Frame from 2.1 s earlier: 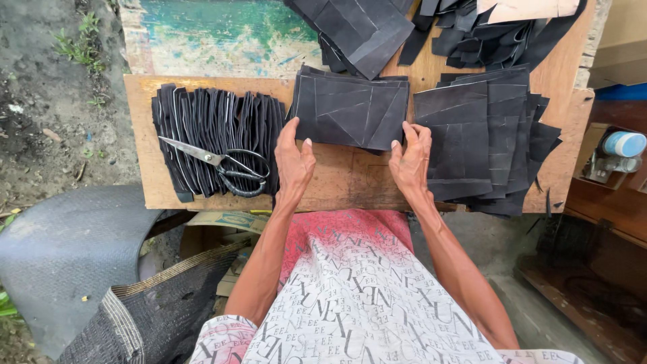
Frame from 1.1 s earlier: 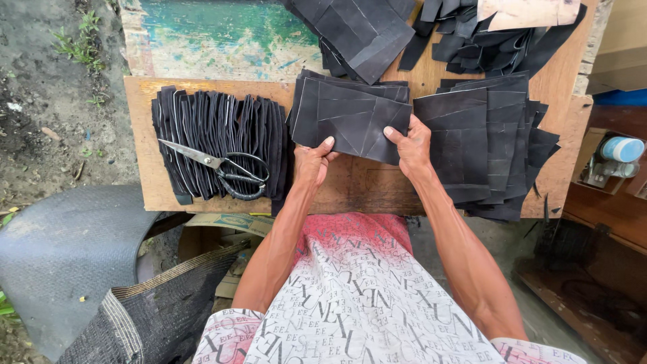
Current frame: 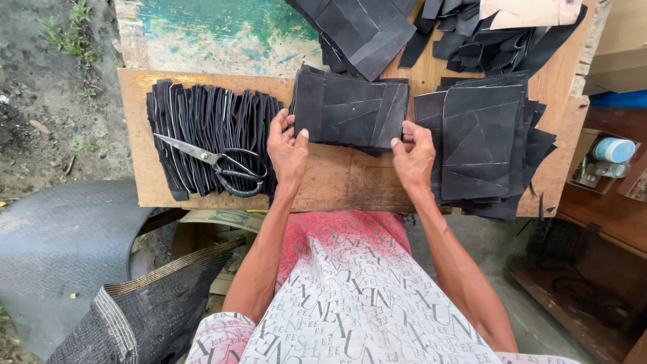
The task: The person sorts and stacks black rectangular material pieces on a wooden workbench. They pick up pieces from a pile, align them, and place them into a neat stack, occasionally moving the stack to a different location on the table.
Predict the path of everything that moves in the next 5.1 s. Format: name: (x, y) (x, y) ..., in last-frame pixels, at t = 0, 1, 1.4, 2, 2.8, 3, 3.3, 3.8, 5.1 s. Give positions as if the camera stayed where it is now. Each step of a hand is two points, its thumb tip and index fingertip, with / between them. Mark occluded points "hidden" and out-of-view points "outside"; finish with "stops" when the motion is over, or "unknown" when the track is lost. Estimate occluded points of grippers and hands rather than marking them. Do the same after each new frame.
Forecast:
black patchwork rectangle: hidden (353, 113) (353, 113) (383, 151) (465, 143) (465, 143) (465, 143) (465, 143) hidden
black patchwork rectangle: hidden hidden hidden hidden (350, 110) (346, 109) (348, 109) (351, 118) (465, 150)
left hand: (304, 132)/(287, 112) (297, 126)/(285, 101) (310, 136)/(293, 115) (344, 136)/(336, 113) (306, 137)/(287, 116) (318, 131)/(312, 122) (325, 125)/(323, 122) (334, 136)/(328, 125) (316, 119)/(318, 116)
right hand: (397, 140)/(407, 122) (403, 142)/(408, 126) (397, 139)/(407, 127) (426, 165)/(425, 148) (396, 140)/(410, 115) (392, 132)/(400, 120) (385, 135)/(391, 118) (386, 139)/(386, 122) (379, 142)/(384, 134)

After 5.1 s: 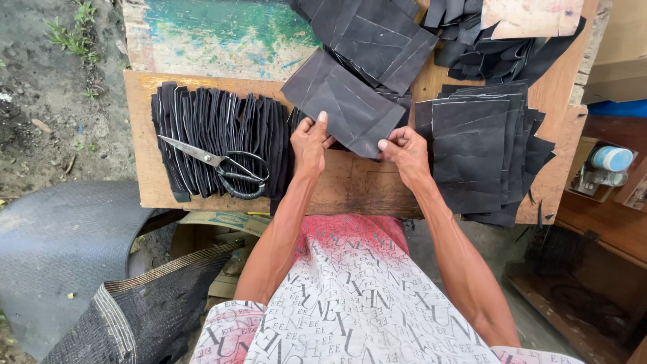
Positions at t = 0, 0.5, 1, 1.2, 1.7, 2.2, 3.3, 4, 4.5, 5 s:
black patchwork rectangle: (343, 104) (368, 148) (472, 162) (472, 162) (472, 162) (472, 162) (472, 162) hidden hidden hidden
black patchwork rectangle: hidden hidden (357, 117) (357, 117) (348, 119) (354, 130) (365, 140) (477, 147) stops
left hand: (321, 119)/(323, 117) (342, 134)/(338, 138) (312, 138)/(297, 116) (315, 137)/(299, 115) (326, 132)/(316, 131) (319, 132)/(315, 123) (314, 134)/(310, 115) (303, 142)/(291, 122) (319, 126)/(312, 112) (320, 128)/(310, 121)
right hand: (382, 144)/(388, 137) (386, 152)/(384, 138) (493, 166)/(504, 149) (414, 159)/(422, 136) (390, 142)/(396, 131) (388, 141)/(391, 127) (410, 154)/(411, 137) (406, 160)/(418, 136) (397, 142)/(405, 121) (388, 137)/(393, 121)

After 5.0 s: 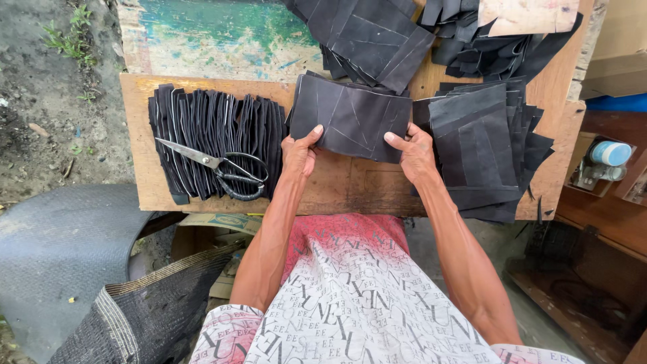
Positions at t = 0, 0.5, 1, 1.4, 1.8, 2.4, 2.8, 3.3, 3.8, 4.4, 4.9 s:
black patchwork rectangle: (350, 119) (360, 122) (359, 133) (364, 146) (366, 148) (473, 167) stops
black patchwork rectangle: hidden hidden hidden hidden hidden (356, 111) (356, 111) (351, 116) (337, 136) (347, 142) (420, 108)
left hand: (318, 128)/(308, 120) (323, 137)/(320, 127) (338, 137)/(326, 120) (351, 141)/(344, 125) (365, 156)/(359, 142) (314, 140)/(304, 123) (315, 142)/(298, 120) (316, 156)/(305, 142) (301, 137)/(325, 127) (320, 129)/(335, 127) (297, 125)/(320, 119)
right hand: (387, 136)/(391, 119) (394, 143)/(398, 123) (389, 161)/(391, 136) (381, 155)/(377, 145) (376, 147)/(377, 137) (479, 154)/(495, 132) (389, 140)/(414, 116) (385, 137)/(394, 131) (372, 183)/(366, 176) (370, 151)/(380, 121) (425, 113)/(435, 88)

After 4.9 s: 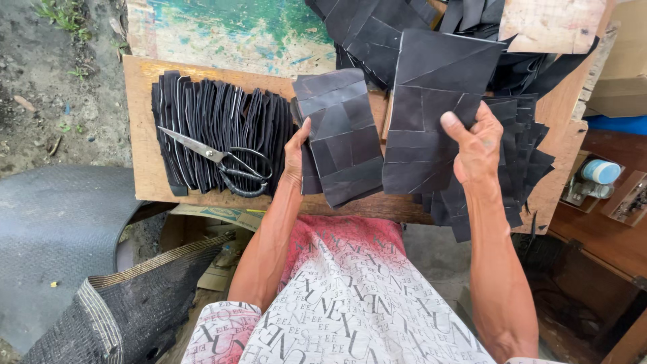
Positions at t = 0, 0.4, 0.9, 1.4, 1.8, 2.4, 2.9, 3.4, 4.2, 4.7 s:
black patchwork rectangle: (437, 114) (445, 90) (400, 26) (400, 26) (400, 26) hidden hidden hidden hidden hidden
black patchwork rectangle: (342, 136) (342, 139) (344, 133) (372, 136) (389, 146) (392, 38) stops
black patchwork rectangle: hidden hidden hidden hidden hidden (344, 141) (358, 151) (363, 148) (388, 145) (448, 147)
left hand: (308, 121)/(331, 117) (303, 119)/(330, 117) (301, 116)/(334, 115) (314, 121)/(339, 122) (326, 135)/(335, 135) (314, 138)/(325, 136) (328, 133)/(336, 133) (334, 136)/(342, 136) (317, 138)/(326, 138) (304, 137)/(318, 136)
right hand: (442, 120)/(453, 96) (455, 88)/(462, 60) (365, 152)/(379, 122) (382, 152)/(392, 117) (398, 161)/(402, 124) (399, 112)/(418, 83) (365, 149)/(370, 131) (369, 138)/(373, 131) (400, 147)/(400, 115) (456, 140)/(457, 109)

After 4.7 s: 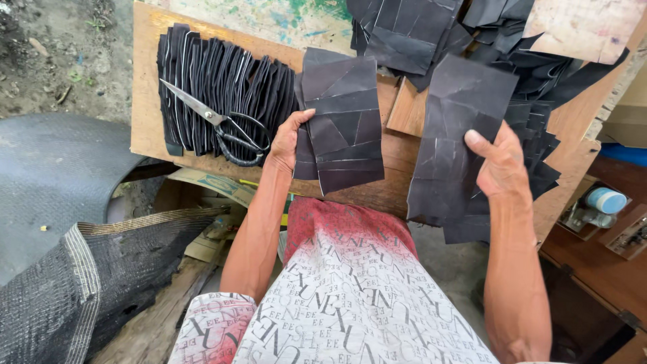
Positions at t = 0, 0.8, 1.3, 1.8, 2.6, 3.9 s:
black patchwork rectangle: (457, 142) (419, 24) (419, 24) (419, 24) hidden hidden
black patchwork rectangle: (344, 125) (364, 134) (484, 176) (467, 174) hidden hidden
black patchwork rectangle: hidden hidden (363, 124) (370, 132) (424, 4) (424, 4)
black patchwork rectangle: hidden hidden hidden hidden (434, 147) (501, 173)
black patchwork rectangle: hidden hidden hidden hidden (345, 116) (384, 131)
left hand: (309, 115)/(323, 116) (329, 117)/(345, 118) (327, 112)/(343, 112) (336, 114)/(348, 106) (338, 121)/(342, 108) (333, 107)/(331, 94)
right hand: (467, 134)/(472, 101) (371, 144)/(379, 118) (494, 177)/(528, 143) (378, 148)/(388, 125) (467, 154)/(468, 127) (430, 145)/(430, 132)

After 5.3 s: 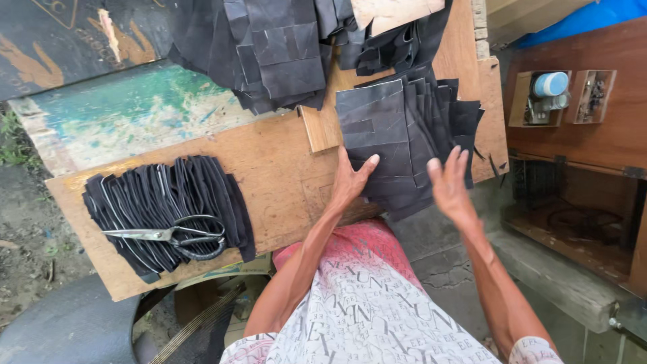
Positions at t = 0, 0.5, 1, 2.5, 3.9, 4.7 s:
black patchwork rectangle: (378, 145) (366, 151) (365, 150) hidden hidden hidden
thick stack of black rectangles: (406, 142) (403, 144) (402, 144) (382, 159) (338, 178) (273, 213)
plain black rectangle: hidden hidden (470, 146) (454, 153) stops
left hand: (376, 160)/(344, 138) (368, 158)/(343, 137) (363, 156)/(347, 140) (332, 147)/(328, 141) (296, 176)/(310, 166) (236, 221)/(226, 199)
right hand: (439, 163)/(459, 150) (459, 136)/(480, 136) (463, 146)/(470, 139) (416, 173)/(411, 160) (347, 202)/(351, 161) (285, 209)/(296, 170)

